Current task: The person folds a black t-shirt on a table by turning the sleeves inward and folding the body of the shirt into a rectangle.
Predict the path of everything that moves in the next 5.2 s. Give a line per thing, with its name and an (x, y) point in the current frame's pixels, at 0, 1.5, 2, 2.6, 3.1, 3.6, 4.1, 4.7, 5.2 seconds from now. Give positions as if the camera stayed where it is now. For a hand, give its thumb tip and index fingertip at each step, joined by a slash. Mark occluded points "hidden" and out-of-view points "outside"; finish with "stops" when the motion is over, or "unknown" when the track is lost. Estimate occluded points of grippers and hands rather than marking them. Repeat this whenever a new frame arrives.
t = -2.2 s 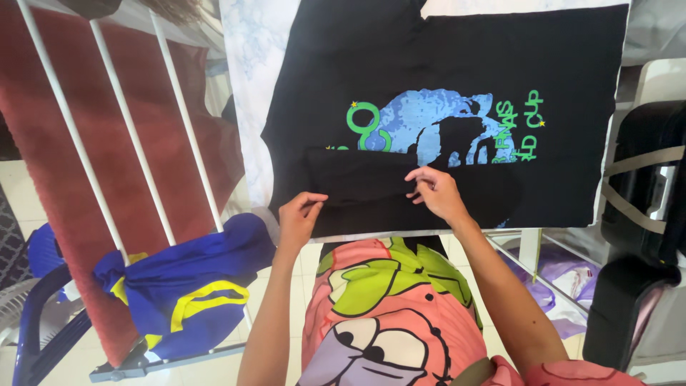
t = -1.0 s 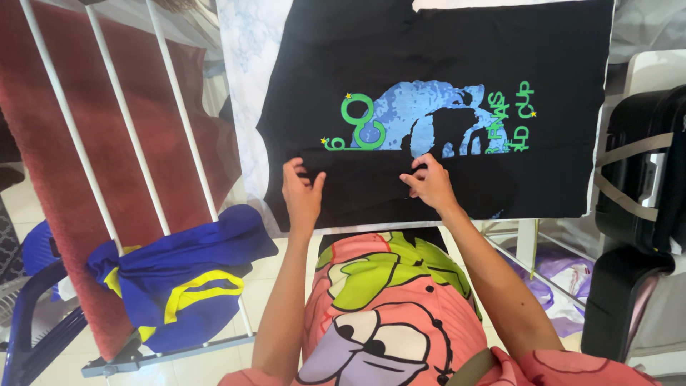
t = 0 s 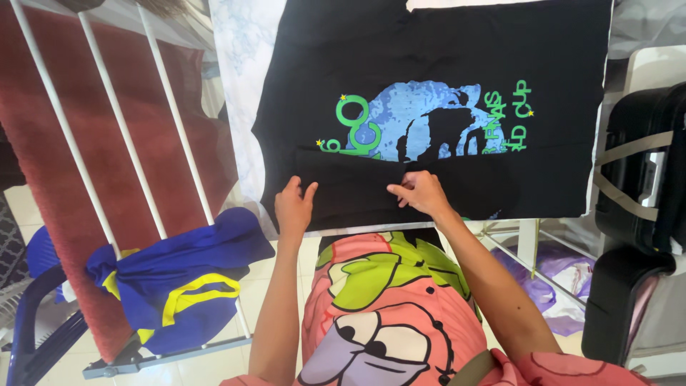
black printed t-shirt: (423, 118) (418, 118) (420, 119) (424, 116) (440, 111) (448, 109) (448, 106) (450, 103) (453, 103)
left hand: (316, 182)/(301, 188) (356, 183)/(341, 152) (354, 175)/(328, 148) (383, 178)/(363, 146) (396, 167)/(373, 139) (472, 96)/(457, 60) (503, 76)/(500, 37) (465, 46)/(454, 8) (467, 44)/(453, 6)
right hand: (391, 186)/(401, 193) (380, 197)/(377, 167) (388, 185)/(392, 152) (436, 175)/(435, 148) (534, 133)/(540, 104) (531, 108)/(538, 76) (507, 79)/(519, 43) (513, 59)/(534, 17) (551, 43)/(573, 1)

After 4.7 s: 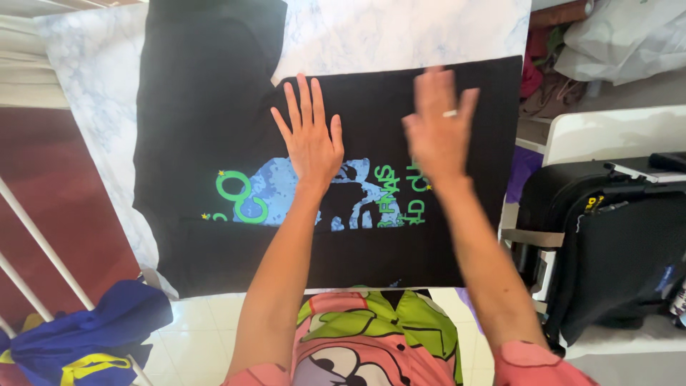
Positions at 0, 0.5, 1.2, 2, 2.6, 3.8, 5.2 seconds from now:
black printed t-shirt: (319, 182) (321, 182) (330, 184) (345, 212) (340, 213) (331, 221) (336, 216)
left hand: (337, 116)/(312, 79) (336, 115)/(308, 78) (325, 114)/(319, 100) (277, 186)/(279, 181) (307, 201)/(308, 184) (358, 197)/(341, 160) (318, 186)/(298, 157)
right hand: (405, 123)/(420, 79) (452, 104)/(468, 58) (489, 116)/(498, 105) (514, 194)/(517, 193) (490, 208)/(490, 196) (476, 207)/(474, 199) (459, 200)/(485, 167)

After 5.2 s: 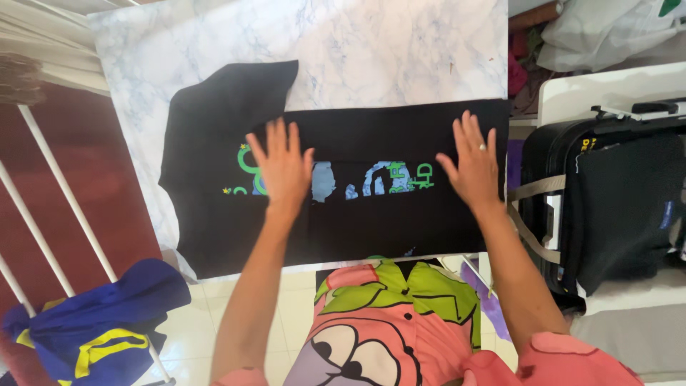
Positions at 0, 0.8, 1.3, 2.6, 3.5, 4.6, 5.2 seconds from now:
black printed t-shirt: (330, 180) (337, 179) (323, 178) (299, 179) (318, 177) stops
left hand: (311, 153)/(291, 125) (238, 136)/(204, 131) (230, 172)/(220, 167) (208, 216)/(200, 229) (227, 215)/(221, 219) (222, 210)/(228, 204) (215, 224)/(222, 217)
right hand: (442, 156)/(462, 122) (469, 161)/(469, 141) (414, 166)/(414, 146) (272, 181)/(268, 179) (310, 179)/(316, 172) (354, 131)/(352, 139) (360, 148)/(360, 157)

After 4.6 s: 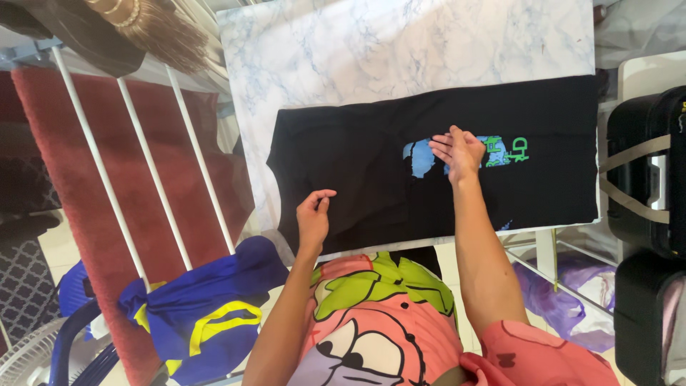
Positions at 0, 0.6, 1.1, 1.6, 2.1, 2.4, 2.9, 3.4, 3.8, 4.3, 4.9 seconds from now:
black printed t-shirt: (431, 166) (432, 166) (430, 166) (430, 165) (429, 165) (428, 164) (416, 153) (420, 155) (431, 157) (441, 154) (450, 146)
left hand: (327, 199)/(333, 193) (323, 211)/(329, 205) (323, 215)/(329, 212) (301, 162)/(290, 159) (288, 115)/(284, 131) (282, 115)/(283, 124) (269, 99)/(257, 94) (409, 149)/(409, 129) (412, 146)/(414, 133) (413, 143)/(416, 135) (471, 120)/(470, 90)
right hand: (453, 126)/(447, 135) (463, 140)/(462, 149) (485, 134)/(485, 141) (483, 131)/(481, 142) (476, 137)/(474, 146) (481, 135)/(481, 145) (519, 130)/(515, 131) (557, 125)/(549, 129) (580, 129)/(573, 135) (591, 135)/(588, 146) (521, 120)/(532, 97)

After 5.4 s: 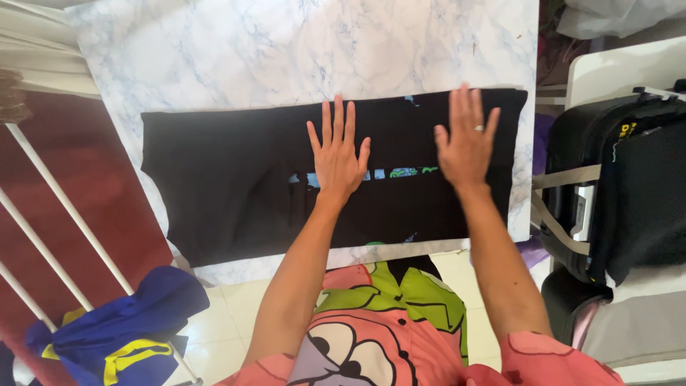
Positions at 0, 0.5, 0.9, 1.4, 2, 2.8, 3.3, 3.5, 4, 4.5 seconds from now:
black printed t-shirt: (334, 176) (337, 178) (336, 179) (340, 179) (333, 181) (325, 175) (316, 177) (314, 178) (307, 188) (305, 201)
left hand: (368, 139)/(349, 102) (365, 139)/(348, 104) (361, 142)/(349, 107) (354, 140)/(335, 107) (353, 142)/(339, 107) (252, 223)/(220, 201) (227, 232)/(222, 217) (223, 234)/(221, 219) (226, 241)/(223, 231) (233, 267)/(234, 259)
right hand: (436, 129)/(456, 91) (385, 142)/(394, 106) (420, 137)/(436, 100) (368, 141)/(369, 105) (458, 133)/(478, 95) (345, 209)/(341, 183) (287, 226)/(270, 211) (289, 221)/(275, 210) (291, 222)/(288, 220) (305, 238)/(301, 236)

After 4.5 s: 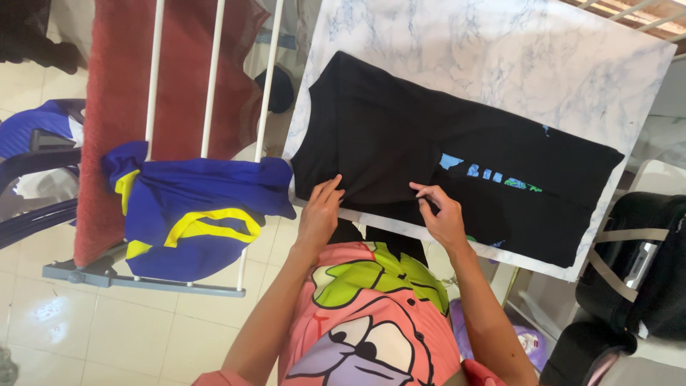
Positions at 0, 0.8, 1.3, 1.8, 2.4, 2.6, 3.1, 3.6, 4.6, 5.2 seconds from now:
black printed t-shirt: (450, 164) (456, 160) (453, 160) (449, 162) (450, 155) (450, 157) (453, 157) (460, 157) (483, 169) (488, 172)
left hand: (336, 200)/(341, 194) (354, 193)/(346, 177) (346, 66)/(331, 66) (333, 58)/(326, 67) (384, 112)/(371, 72) (375, 101)/(358, 62) (381, 120)/(372, 83) (449, 167)/(457, 138) (466, 154)/(470, 149) (475, 165)/(477, 159)
right hand: (421, 199)/(420, 195) (413, 190)/(426, 189) (410, 195)/(422, 199) (410, 199)/(421, 203) (411, 201)/(423, 206) (411, 201)/(423, 205) (421, 196)/(428, 199) (503, 170)/(514, 160) (610, 203)/(613, 200) (606, 213)/(605, 206)

